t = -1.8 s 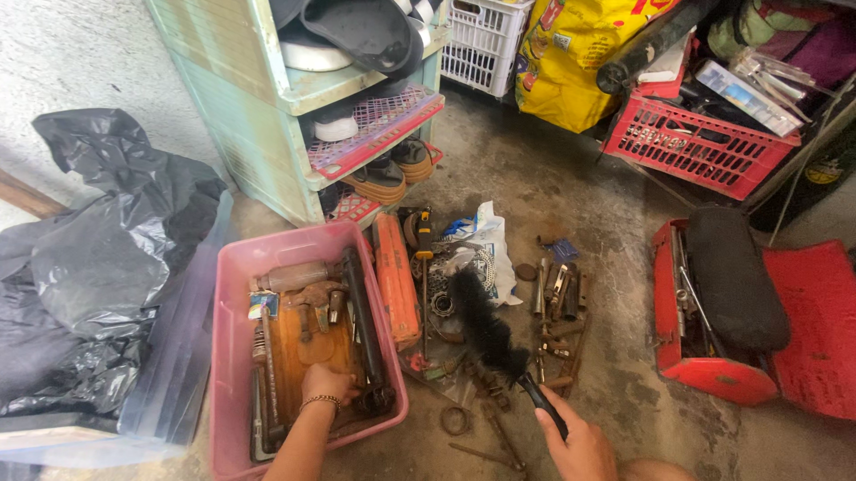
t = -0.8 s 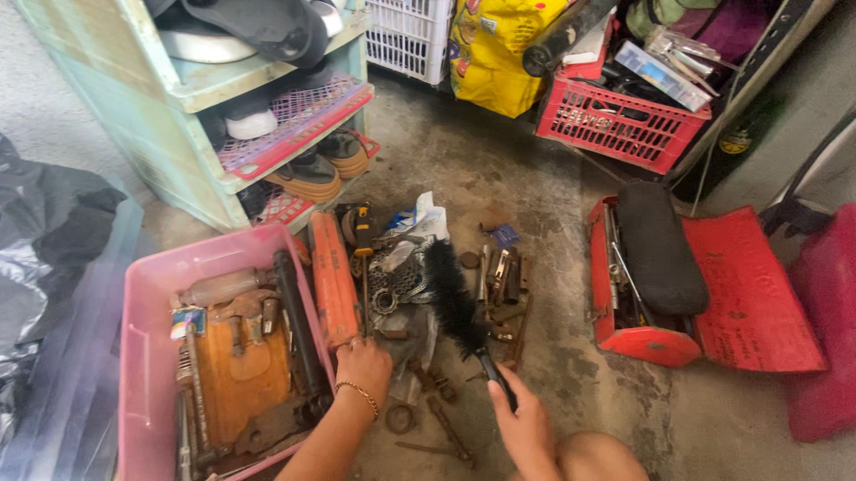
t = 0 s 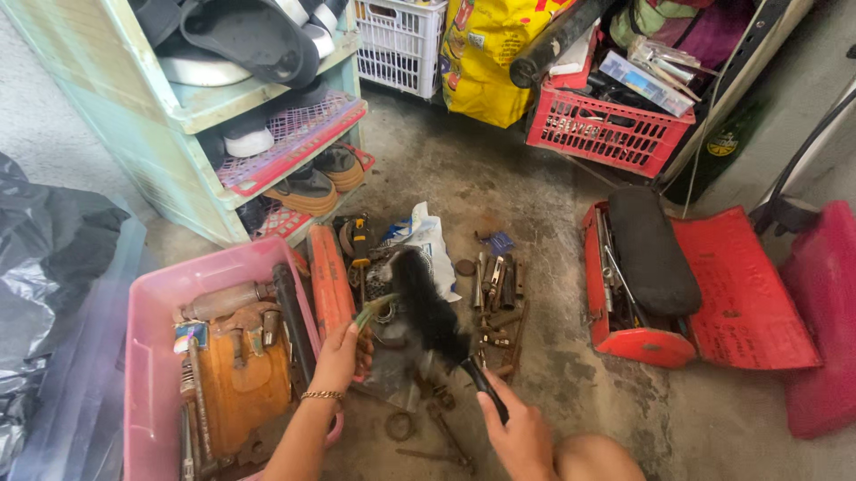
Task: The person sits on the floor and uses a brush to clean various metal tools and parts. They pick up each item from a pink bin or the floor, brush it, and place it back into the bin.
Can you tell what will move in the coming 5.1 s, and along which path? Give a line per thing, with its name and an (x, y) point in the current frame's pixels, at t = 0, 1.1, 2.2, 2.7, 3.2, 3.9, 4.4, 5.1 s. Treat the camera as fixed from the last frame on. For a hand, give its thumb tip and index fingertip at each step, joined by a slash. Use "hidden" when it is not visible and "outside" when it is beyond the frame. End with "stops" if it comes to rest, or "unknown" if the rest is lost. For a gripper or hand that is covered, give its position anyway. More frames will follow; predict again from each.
black bristle brush: (439, 321) (438, 327) (456, 327) (448, 333) (442, 329) (503, 305) (504, 305) (399, 351)
small green-handled tool: (370, 313) (374, 320) hidden hidden hidden (236, 427) stops
long rusty metal rod: (448, 436) (448, 436) (448, 436) (448, 436) (448, 436) (448, 436) (451, 443) (342, 341)
left hand: (354, 324)/(369, 333) (369, 338)/(362, 324) (185, 398)/(177, 391) (215, 421)/(215, 419) (218, 422)/(216, 422) (407, 392)/(420, 377) (436, 427)/(436, 416) (346, 340)/(356, 341)
right hand: (485, 398)/(490, 374) (481, 406)/(488, 372) (488, 389)/(498, 374) (488, 396)/(496, 375) (482, 395)/(489, 377) (518, 380)/(516, 369) (517, 377)/(516, 366) (463, 421)/(464, 384)

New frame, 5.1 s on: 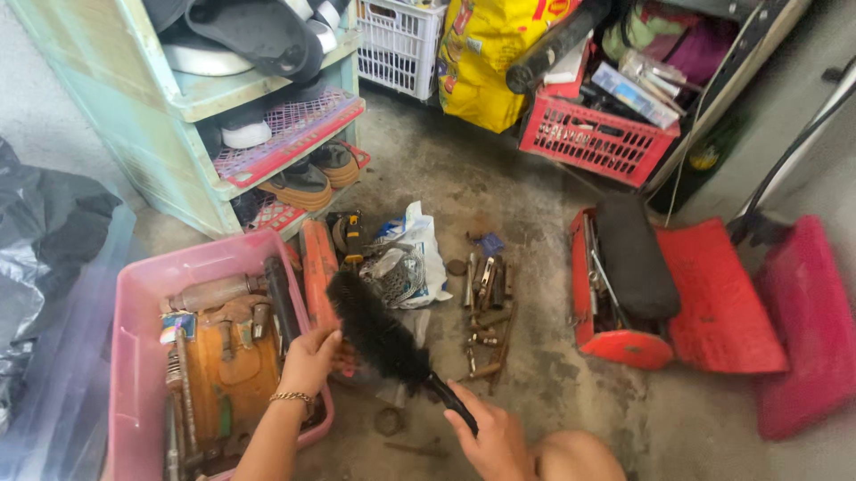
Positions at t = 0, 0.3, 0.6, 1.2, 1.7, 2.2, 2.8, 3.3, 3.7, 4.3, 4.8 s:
black bristle brush: (391, 345) (397, 347) (409, 339) (404, 335) (388, 349) (403, 343) (480, 320) (416, 330) (421, 329) (418, 337) (382, 354)
long rusty metal rod: (334, 334) (338, 335) (346, 330) (343, 323) (337, 333) (345, 331) (347, 322) (343, 322) (346, 321) (341, 335) (320, 338)
right hand: (451, 415)/(453, 379) (453, 418)/(456, 385) (460, 412)/(463, 379) (454, 411)/(460, 379) (446, 420)/(451, 386) (455, 415)/(458, 377) (491, 383)/(502, 366) (459, 409)/(465, 377) (462, 408)/(468, 377) (460, 406)/(467, 374) (446, 425)/(447, 385)

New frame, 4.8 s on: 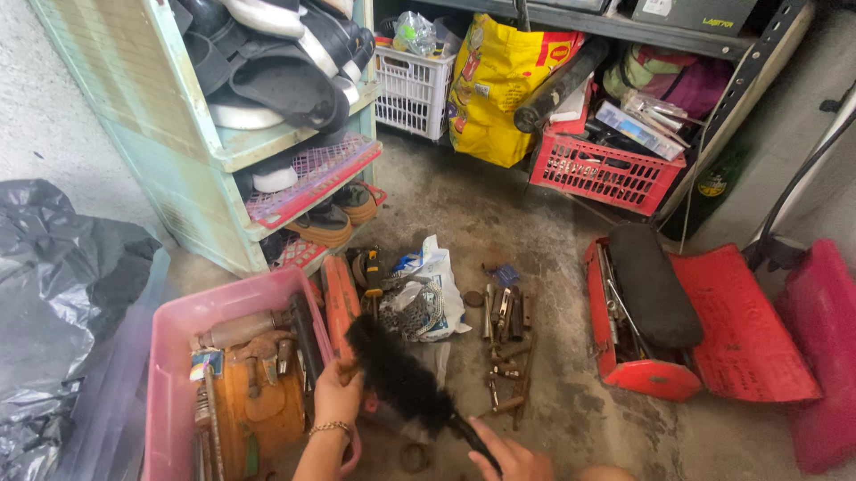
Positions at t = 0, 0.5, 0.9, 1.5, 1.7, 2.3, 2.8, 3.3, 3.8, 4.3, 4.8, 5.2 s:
black bristle brush: (408, 383) (459, 360) (429, 367) (417, 375) (445, 359) (404, 389) (424, 371) (423, 375) (452, 355) (521, 334) (504, 341) (486, 347)
long rusty metal rod: (348, 369) (364, 361) (365, 361) (353, 362) (357, 364) (347, 366) (360, 359) (359, 361) (367, 357) (345, 352) (264, 333) (259, 381)
left hand: (362, 371)/(360, 362) (359, 369)/(355, 362) (357, 364)/(356, 362) (353, 363)/(353, 361) (359, 371)/(359, 357) (356, 366)/(355, 351) (349, 360)/(351, 354) (353, 362)/(357, 351) (336, 354)/(350, 361) (320, 358)/(342, 354) (239, 363)/(265, 353) (291, 392)/(289, 398)
right hand: (473, 455)/(473, 414) (496, 431)/(503, 404) (477, 439)/(481, 405) (472, 449)/(474, 412) (482, 426)/(491, 400) (466, 460)/(465, 421) (475, 448)/(478, 407) (477, 447)/(480, 408) (490, 437)/(499, 402) (523, 409)/(537, 390) (524, 414)/(530, 402) (513, 413)/(519, 401)

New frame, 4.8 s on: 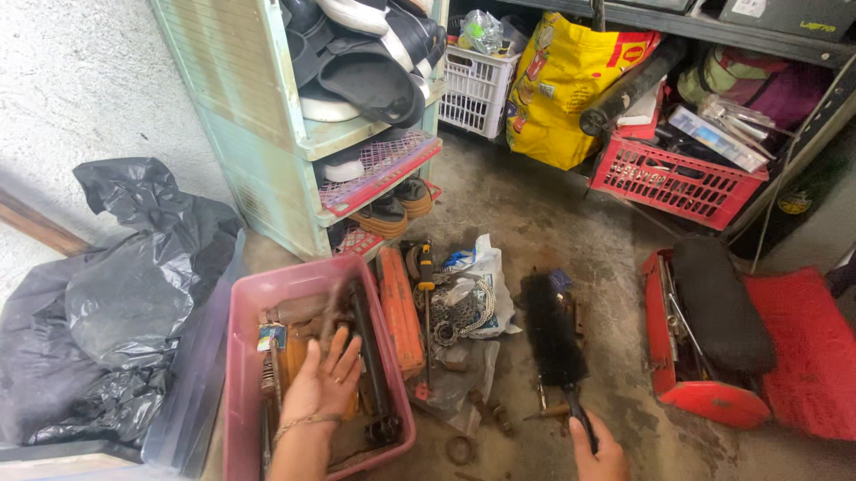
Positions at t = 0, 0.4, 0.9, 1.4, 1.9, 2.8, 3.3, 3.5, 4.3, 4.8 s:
black bristle brush: (556, 347) (537, 352) (530, 354) (530, 357) (527, 357) (537, 343) (531, 343) (527, 340) (534, 340) (503, 348)
long rusty metal rod: (332, 318) (318, 362) (301, 363) (284, 365) (308, 356) (334, 361) (334, 361) (334, 361) hidden hidden
short rusty metal bar: (477, 402) (477, 402) (477, 402) (477, 402) (477, 402) (477, 402) (463, 368) (444, 348) (434, 353) (432, 353)
left hand: (309, 343)/(331, 336) (347, 376)/(344, 381) (362, 386)/(350, 390) (298, 380)/(274, 387) (314, 380)/(299, 385) (472, 388)/(484, 372) (466, 376)/(458, 370) (456, 356)/(445, 358) (432, 344)/(442, 356) (423, 338)/(438, 361)
right hand: (575, 423)/(581, 412) (563, 421)/(569, 409) (556, 426)/(562, 414) (559, 427)/(565, 415) (555, 425)/(562, 414) (556, 416)/(562, 407) (559, 412)/(563, 399) (555, 413)/(560, 401) (562, 422)/(569, 406) (547, 437)/(553, 406)

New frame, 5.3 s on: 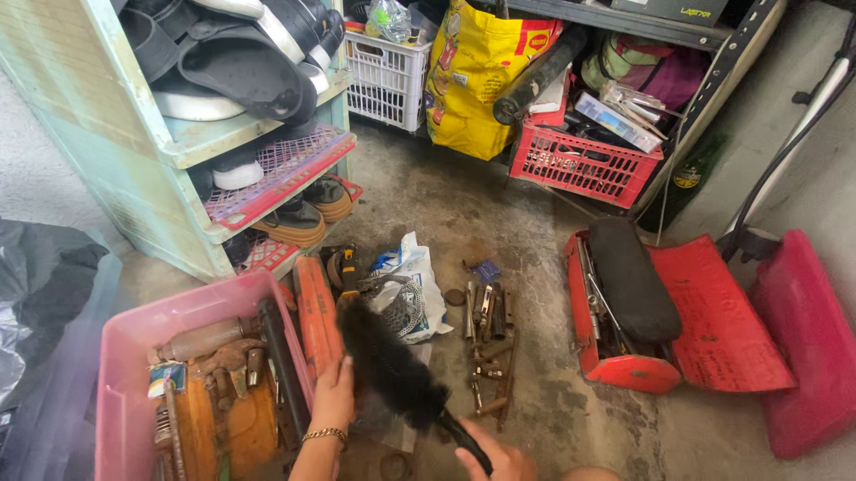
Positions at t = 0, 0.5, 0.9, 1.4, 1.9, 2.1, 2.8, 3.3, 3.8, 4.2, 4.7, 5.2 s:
black bristle brush: (401, 374) (429, 352) (441, 350) (405, 367) (391, 379) (435, 353) (404, 371) (442, 348) (445, 353) (441, 348) (422, 355) (412, 366)
short rusty metal bar: (361, 362) (364, 359) (353, 361) (346, 362) (350, 360) (352, 359) (342, 367) (356, 359) (361, 360) (366, 357) (366, 360) (364, 373)
left hand: (353, 357)/(358, 364) (359, 357)/(368, 364) (368, 365)/(363, 362) (362, 367)/(359, 355) (360, 365)/(362, 354) (366, 364)/(368, 350) (365, 366)/(364, 352) (365, 364)/(366, 352) (372, 370)/(356, 343) (357, 346)/(360, 343) (384, 364)/(382, 354) (365, 352)/(374, 361)
right hand: (463, 451)/(466, 415) (478, 438)/(485, 410) (483, 432)/(488, 409) (465, 443)/(465, 406) (462, 445)/(464, 409) (483, 431)/(489, 398) (469, 446)/(470, 407) (486, 424)/(493, 393) (489, 433)/(496, 408) (483, 427)/(494, 393) (478, 424)/(486, 395) (473, 434)/(477, 397)

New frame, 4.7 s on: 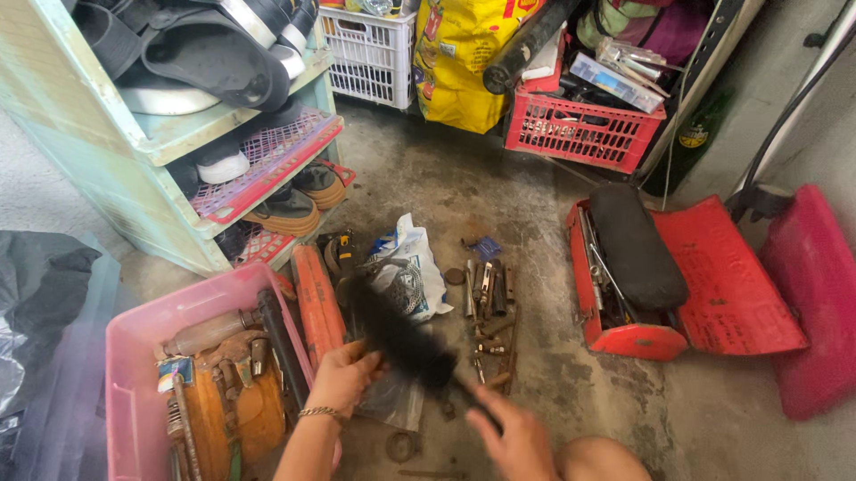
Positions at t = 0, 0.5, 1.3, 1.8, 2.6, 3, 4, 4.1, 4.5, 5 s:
black bristle brush: (411, 345) (400, 356) (450, 326) (407, 338) (416, 336) (430, 331) (424, 337) (432, 344) stops
short rusty metal bar: (358, 351) (356, 365) (368, 341) (362, 349) (359, 343) (222, 357) (200, 371) (201, 375) (203, 372) (217, 372)
left hand: (374, 355)/(374, 344) (354, 344)/(363, 354) (353, 340)/(369, 339) (356, 340)/(365, 343) (348, 331)/(362, 339) (231, 361)/(233, 349) (229, 380)/(208, 365) (240, 382)/(221, 362) (218, 395)/(229, 349) (238, 398)/(202, 364)
right hand: (470, 411)/(477, 381) (464, 421)/(467, 383) (480, 402)/(490, 372) (461, 416)/(459, 375) (470, 415)/(472, 376) (475, 404)/(480, 371) (468, 405)/(473, 373) (474, 410)/(484, 385) (473, 406)/(480, 379) (473, 403)/(482, 375)

